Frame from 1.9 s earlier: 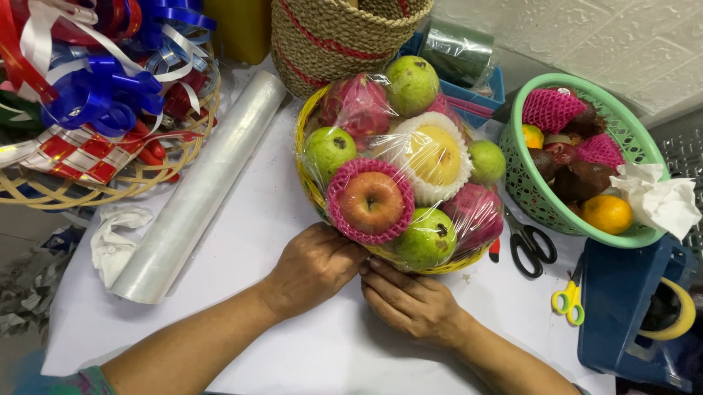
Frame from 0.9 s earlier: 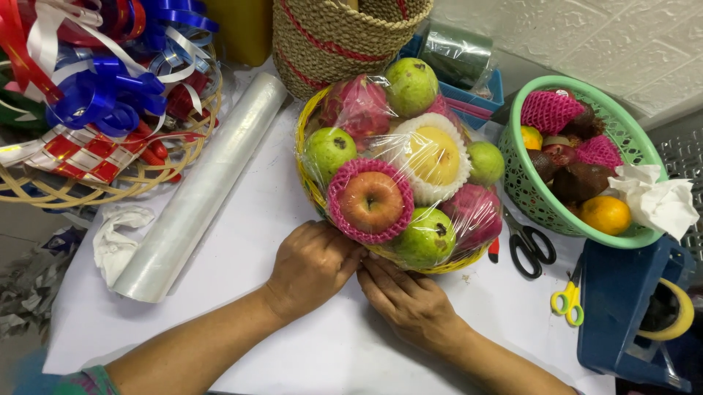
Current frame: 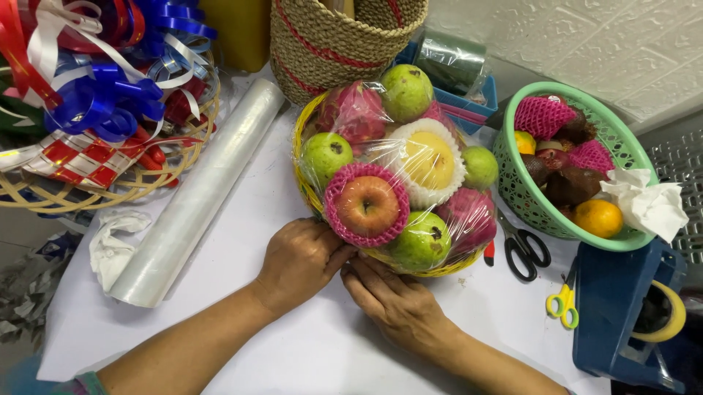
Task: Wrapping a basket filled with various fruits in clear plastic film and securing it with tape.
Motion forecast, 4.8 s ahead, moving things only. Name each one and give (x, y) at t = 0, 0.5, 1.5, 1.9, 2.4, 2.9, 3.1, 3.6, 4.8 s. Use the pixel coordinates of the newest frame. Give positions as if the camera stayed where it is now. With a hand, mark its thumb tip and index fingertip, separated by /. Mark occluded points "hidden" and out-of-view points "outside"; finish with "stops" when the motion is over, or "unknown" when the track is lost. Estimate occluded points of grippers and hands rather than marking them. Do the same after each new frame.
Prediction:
yellow fruit basket wrapped in clear film: (393, 177) (395, 178) (394, 178) (395, 180) (394, 180) (395, 179) (397, 180) (401, 183) (412, 188)
left hand: (355, 244)/(338, 248) (356, 245)/(338, 246) (356, 251)/(342, 250) (355, 246)/(339, 248) (349, 250)/(336, 253) (290, 192)/(288, 213) (292, 185)/(292, 190) (301, 181)/(289, 137) (312, 219)/(295, 166)
right hand: (368, 289)/(347, 272) (365, 306)/(347, 288) (364, 292)/(349, 277) (357, 309)/(342, 295) (358, 296)/(353, 283) (364, 293)/(343, 278) (370, 303)/(337, 283) (496, 314)/(507, 265) (569, 235)/(511, 174)

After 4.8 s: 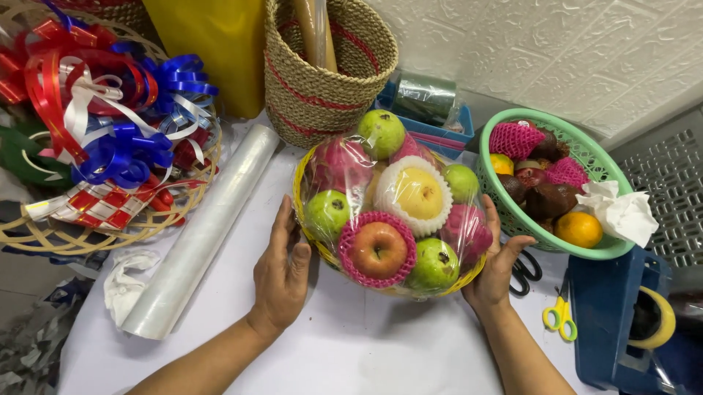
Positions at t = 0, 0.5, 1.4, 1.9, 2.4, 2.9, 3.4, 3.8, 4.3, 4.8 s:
yellow fruit basket wrapped in clear film: (392, 210) (389, 208) (394, 201) (394, 199) (393, 199) (392, 199) (396, 203) (402, 199) (398, 196) (397, 196)
left hand: (302, 243)/(286, 197) (294, 212)/(289, 177) (290, 206)/(275, 181) (352, 285)/(347, 279) (350, 273)/(362, 294) (337, 261)/(351, 274) (357, 282)/(354, 291) (396, 285)/(383, 271) (373, 268)/(361, 276) (353, 258)/(339, 277)
right hand: (537, 242)/(485, 191) (533, 245)/(484, 202) (540, 251)/(502, 201) (408, 305)/(424, 294) (404, 282)/(410, 289) (391, 301)/(397, 294) (395, 299)/(398, 294) (401, 286)/(411, 280) stops

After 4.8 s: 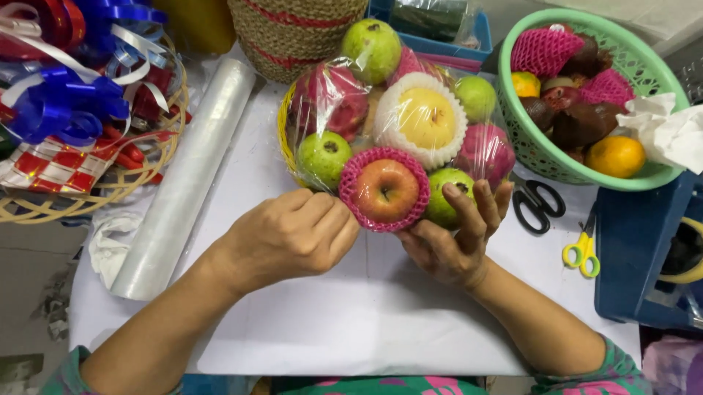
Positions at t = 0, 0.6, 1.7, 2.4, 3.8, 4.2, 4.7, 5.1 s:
left hand: (343, 208)/(329, 231) (318, 208)/(314, 244) (314, 210)/(306, 248) (309, 214)/(304, 248) (394, 245)/(398, 254) (391, 248)/(388, 259) (388, 255)/(383, 267) (384, 252)/(376, 263)
right hand: (399, 232)/(420, 230) (387, 235)/(417, 232) (405, 245)/(413, 251) (409, 242)/(411, 238) (410, 259)/(406, 259) (400, 257)/(413, 258) (420, 241)/(421, 249) (410, 245)/(405, 248)

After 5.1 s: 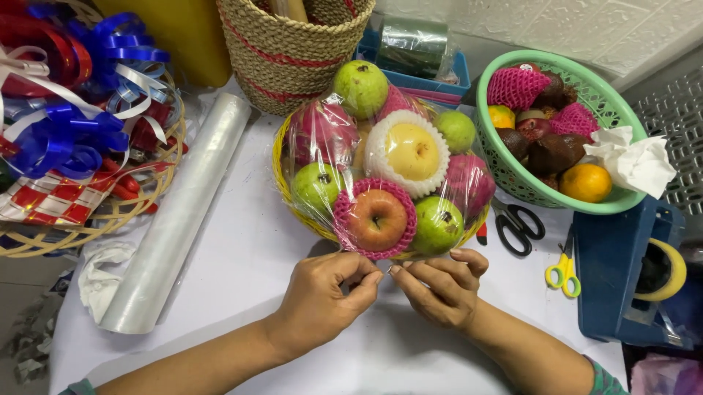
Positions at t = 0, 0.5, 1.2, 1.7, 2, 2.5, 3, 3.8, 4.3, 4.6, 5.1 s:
left hand: (376, 277)/(369, 288) (367, 269)/(361, 279) (384, 270)/(358, 292) (372, 261)/(356, 275) (374, 254)/(357, 270) (375, 251)/(349, 276) (374, 250)/(346, 274) (375, 246)/(347, 270) (376, 247)/(348, 269) (375, 248)/(355, 262) (377, 248)/(349, 265)
right hand: (401, 270)/(396, 273) (392, 266)/(388, 272) (388, 273)/(383, 278) (389, 267)/(382, 268) (379, 273)/(380, 264) (392, 286)/(380, 277) (428, 271)/(423, 267) (427, 260)/(423, 263) (414, 262)/(410, 263) (411, 258)/(408, 262) (417, 269)/(410, 265)

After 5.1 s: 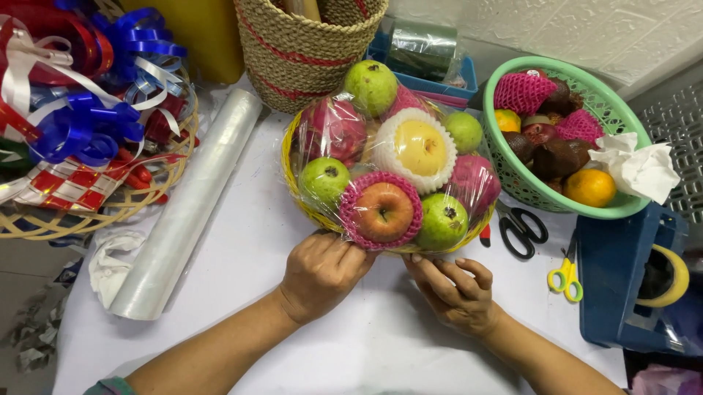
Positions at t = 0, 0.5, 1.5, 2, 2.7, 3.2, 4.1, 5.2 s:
strip of clear tape: hidden hidden hidden hidden hidden (665, 330) (658, 318) (664, 329)
right hand: (420, 268)/(413, 263) (415, 270)/(403, 262) (415, 280)/(404, 271) (414, 284)/(398, 272) (446, 285)/(434, 273) (701, 342)/(689, 339) (677, 324)/(670, 324) (677, 351)/(664, 356)

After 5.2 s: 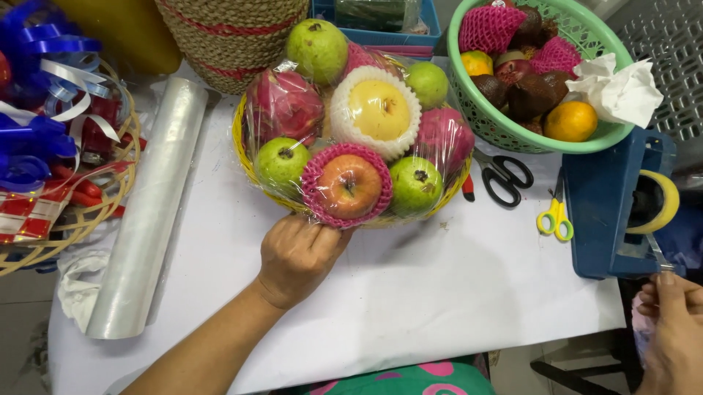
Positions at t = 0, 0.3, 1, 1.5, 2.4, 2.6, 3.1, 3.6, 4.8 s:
strip of clear tape: (657, 252) (657, 253) (596, 288) (384, 238) (389, 225) (389, 226) (382, 226) hidden hidden
right hand: (670, 271)/(658, 278) (665, 274)/(659, 281) (599, 291)/(601, 291) (400, 257)/(390, 241) (389, 234)/(412, 221) (393, 235)/(404, 226) (389, 241)/(381, 227) (388, 252)/(380, 226) (406, 240)/(386, 229)

